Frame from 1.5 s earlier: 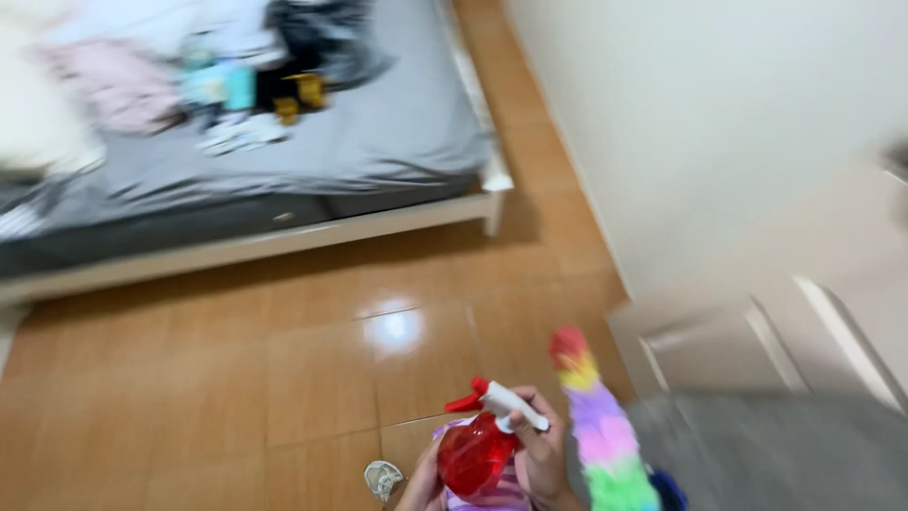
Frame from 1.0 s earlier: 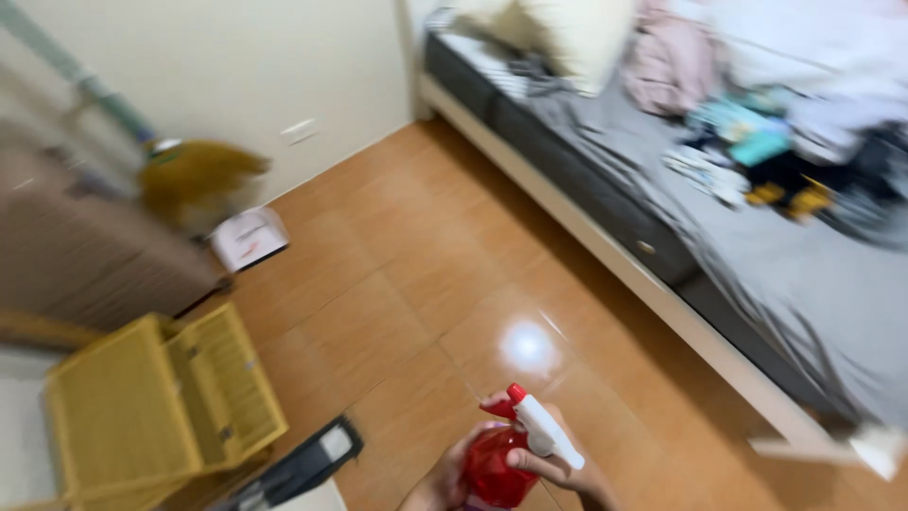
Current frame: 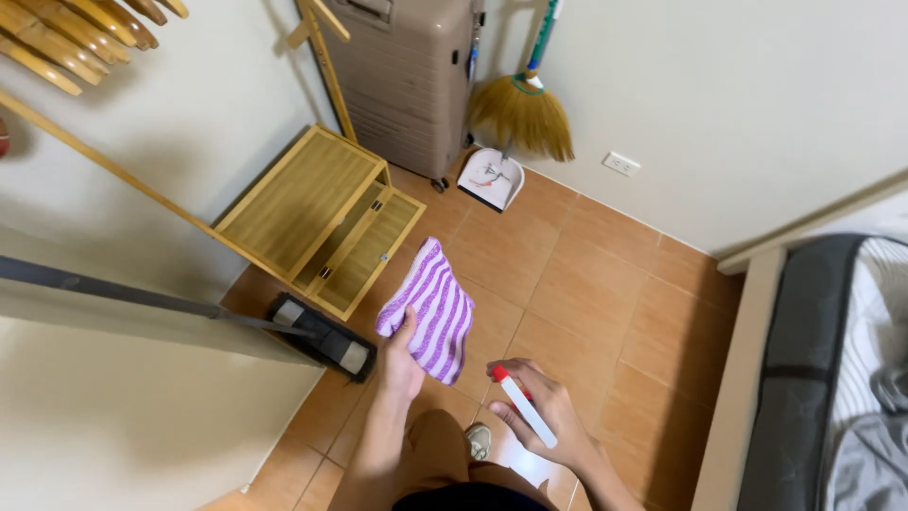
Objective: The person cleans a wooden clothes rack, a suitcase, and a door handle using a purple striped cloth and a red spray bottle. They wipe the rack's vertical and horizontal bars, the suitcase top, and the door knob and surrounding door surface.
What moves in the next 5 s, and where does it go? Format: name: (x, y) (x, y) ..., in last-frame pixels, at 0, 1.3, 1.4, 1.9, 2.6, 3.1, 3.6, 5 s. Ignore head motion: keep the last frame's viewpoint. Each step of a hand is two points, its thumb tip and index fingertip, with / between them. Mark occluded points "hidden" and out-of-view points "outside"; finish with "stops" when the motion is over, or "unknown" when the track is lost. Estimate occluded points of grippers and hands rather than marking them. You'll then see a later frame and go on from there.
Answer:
red spray bottle: (525, 412) (481, 172) (480, 166) (489, 127) (442, 34) (423, 4) (441, 26) outside
purple striped cloth: (430, 312) (364, 184) (358, 180) (353, 166) (465, 126) (449, 95) (390, 97) outside
left hand: (408, 308)/(422, 292) (340, 180)/(342, 178) (335, 178)/(336, 177) (326, 166)/(333, 162) (457, 122)/(451, 120) (437, 89)/(427, 81) (383, 88)/(384, 97) (355, 71)/(340, 74)
right hand: (498, 407)/(493, 373) (470, 205)/(476, 207) (464, 205)/(470, 205) (474, 176)/(468, 168) (434, 93)/(410, 72) (422, 49)/(398, 67) (446, 27)/(444, 25) (350, 6)/(348, 2)

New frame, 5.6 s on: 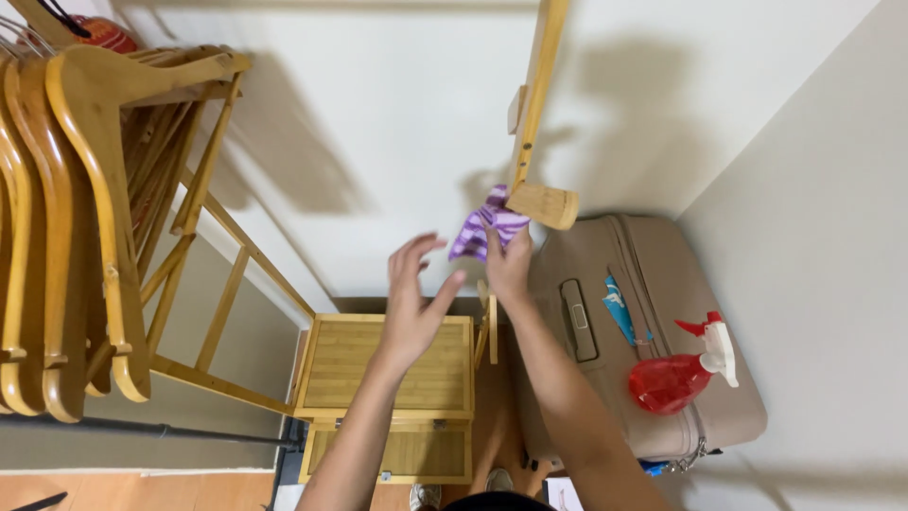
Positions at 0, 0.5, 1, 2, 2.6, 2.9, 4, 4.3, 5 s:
purple striped cloth: (487, 227) (475, 256) (495, 282) (529, 220) (548, 46) (549, 85) outside outside (624, 144)
left hand: (463, 274)/(443, 240) (545, 205)/(537, 175) (532, 197)/(528, 158) (554, 228)/(535, 185) (531, 212)/(533, 185) (532, 217)/(535, 189) (533, 204)/(530, 188) (534, 205)/(526, 194) (516, 193)/(503, 180)
right hand: (487, 226)/(489, 213) (496, 254)/(504, 247) (487, 280)/(487, 269) (574, 220)/(584, 201) (543, 34)/(549, 24) (539, 80)/(559, 52) outside outside (623, 154)/(627, 136)

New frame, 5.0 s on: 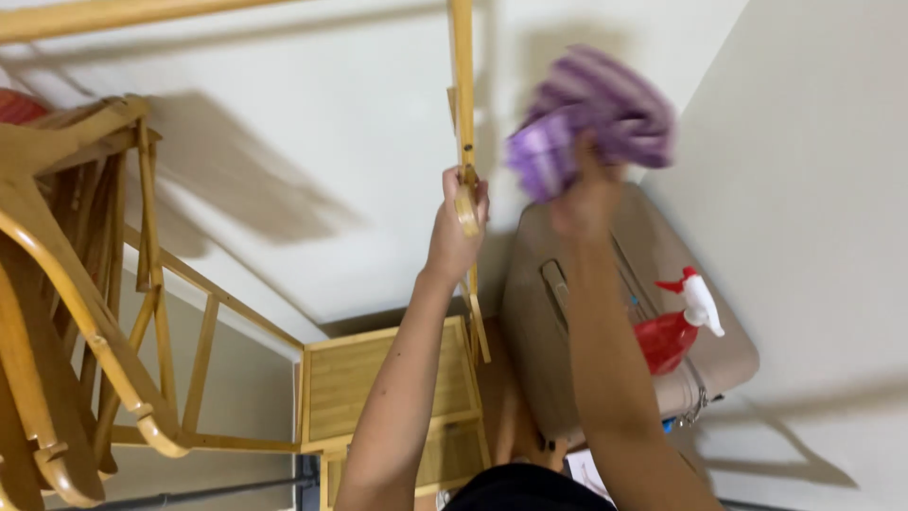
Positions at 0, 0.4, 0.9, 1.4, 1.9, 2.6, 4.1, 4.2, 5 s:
red spray bottle: (671, 334) (671, 334) (671, 334) (671, 334) (671, 334) (671, 334) (671, 334) (671, 334) (618, 335)
purple striped cloth: (589, 122) (495, 233) (521, 340) (456, 294) (445, 283) (457, 304) (537, 315) (551, 317) (460, 346)
left hand: (487, 190)/(472, 178) (480, 177)/(473, 171) (464, 187)/(455, 183) (420, 187)/(413, 185) (412, 187)/(407, 187) (426, 193)/(420, 191) (528, 319)/(524, 310) (537, 324)/(535, 322) (455, 339)/(451, 329)
right hand: (589, 132)/(591, 113) (479, 244)/(472, 246) (522, 338)/(520, 334) (443, 307)/(446, 284) (436, 295)/(448, 267) (448, 304)/(449, 282) (537, 332)/(549, 290) (554, 330)/(588, 272) (604, 321)/(621, 282)

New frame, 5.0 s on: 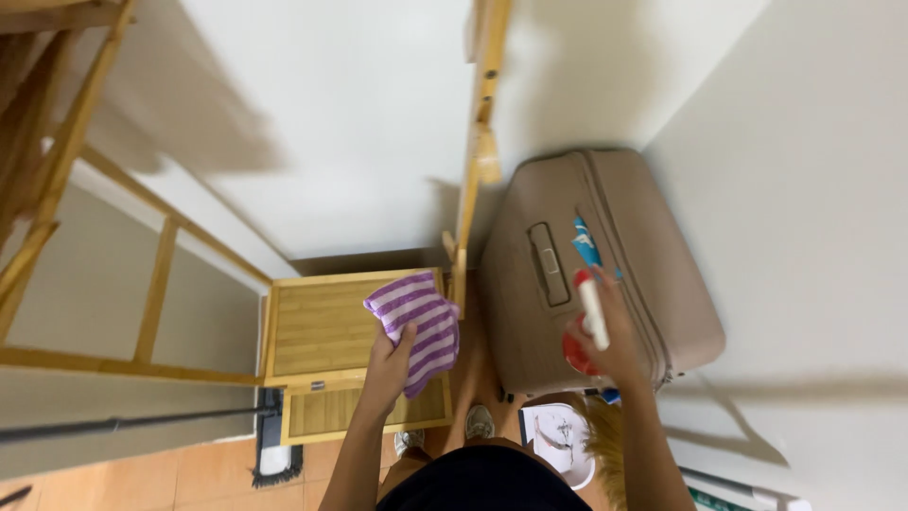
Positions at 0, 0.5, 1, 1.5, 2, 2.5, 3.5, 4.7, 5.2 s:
red spray bottle: (586, 334) (487, 426) (489, 433) (501, 433) (602, 323) (621, 347) (482, 391) stops
purple striped cloth: (417, 326) (363, 329) (339, 337) (343, 326) (342, 318) (368, 343) (463, 211) outside outside
left hand: (412, 319)/(409, 306) (331, 343)/(355, 325) (304, 355)/(331, 334) (307, 346)/(335, 326) (347, 333)/(330, 310) (347, 320)/(366, 331) (333, 169)/(337, 94) outside outside
right hand: (573, 316)/(598, 278) (448, 432)/(429, 400) (459, 431)/(438, 402) (474, 436)/(446, 398) (593, 309)/(621, 280) (627, 320)/(665, 307) (492, 227)/(515, 161) outside outside

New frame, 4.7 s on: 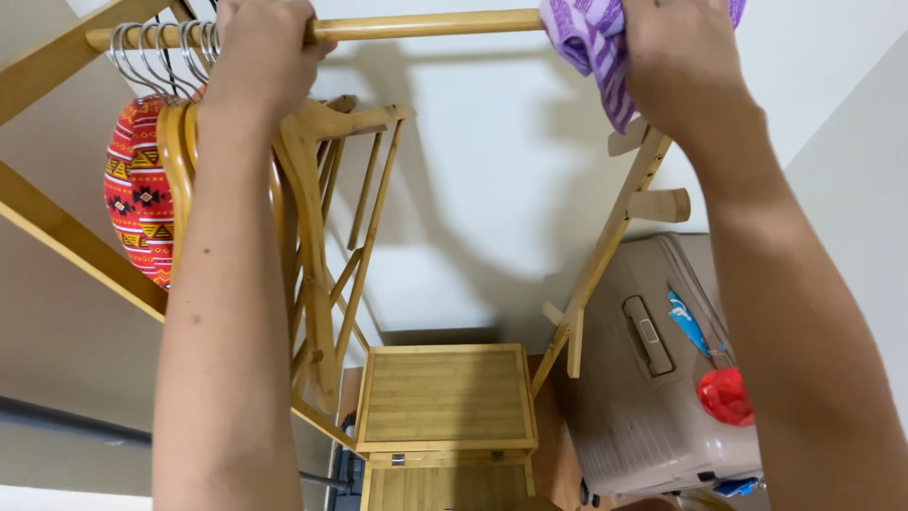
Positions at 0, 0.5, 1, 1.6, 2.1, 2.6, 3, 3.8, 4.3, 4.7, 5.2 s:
purple striped cloth: (603, 43) (341, 76) (556, 72) (311, 66) (417, 57) (570, 44) (270, 75) (367, 96) (192, 133) (277, 103) (119, 185)
bunch of wooden hangers: (291, 227) (291, 227) (291, 227) (235, 242) (332, 246) (497, 257) (204, 251) stops
left hand: (329, 48)/(311, 44) (308, 107)/(263, 23) (192, 61)/(169, 49) (166, 90)/(96, 47) (319, 95)/(265, 43) (443, 125)/(425, 55) (50, 184)/(11, 184) (91, 196)/(102, 208) (71, 207)/(77, 214) (51, 197)/(62, 208) (102, 215)/(97, 204)
right hand: (641, 39)/(624, 12) (358, 68)/(328, 19) (562, 58)/(548, 27) (320, 64)/(285, 35) unknown

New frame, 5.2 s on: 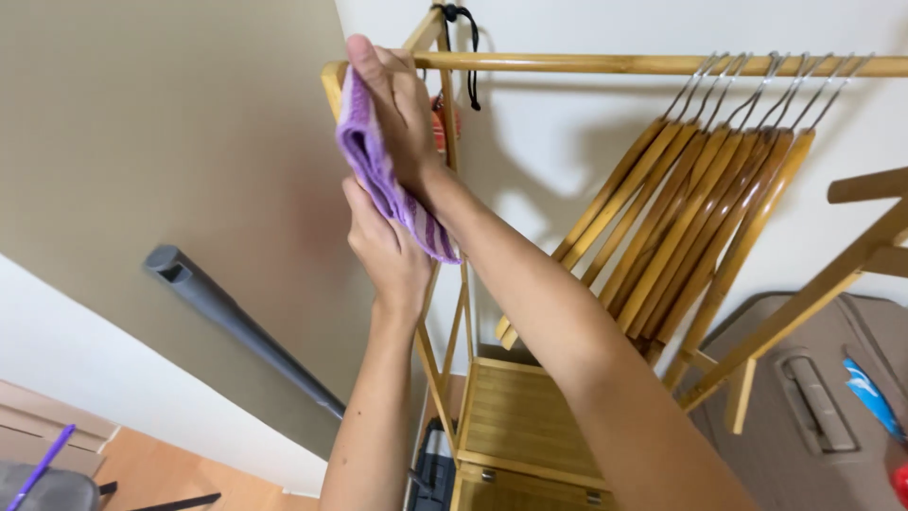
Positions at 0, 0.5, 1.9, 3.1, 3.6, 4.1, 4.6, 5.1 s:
purple striped cloth: (380, 168) (352, 145) (508, 286) hidden (506, 213) (421, 278) (422, 291) (446, 244)
left hand: (386, 193)/(379, 182) (375, 202)/(376, 201) (372, 204)/(385, 232) (430, 211)/(436, 219) (383, 222)/(392, 237) (371, 231)/(384, 257) (373, 242)/(385, 269) (369, 244)/(383, 266)
right hand: (353, 56)/(358, 113) (352, 39)/(338, 87) (506, 309)/(502, 290) (444, 273)/(443, 258) (541, 197)/(514, 183) (441, 263)/(422, 252) (414, 304)/(410, 307) (442, 208)/(434, 223)

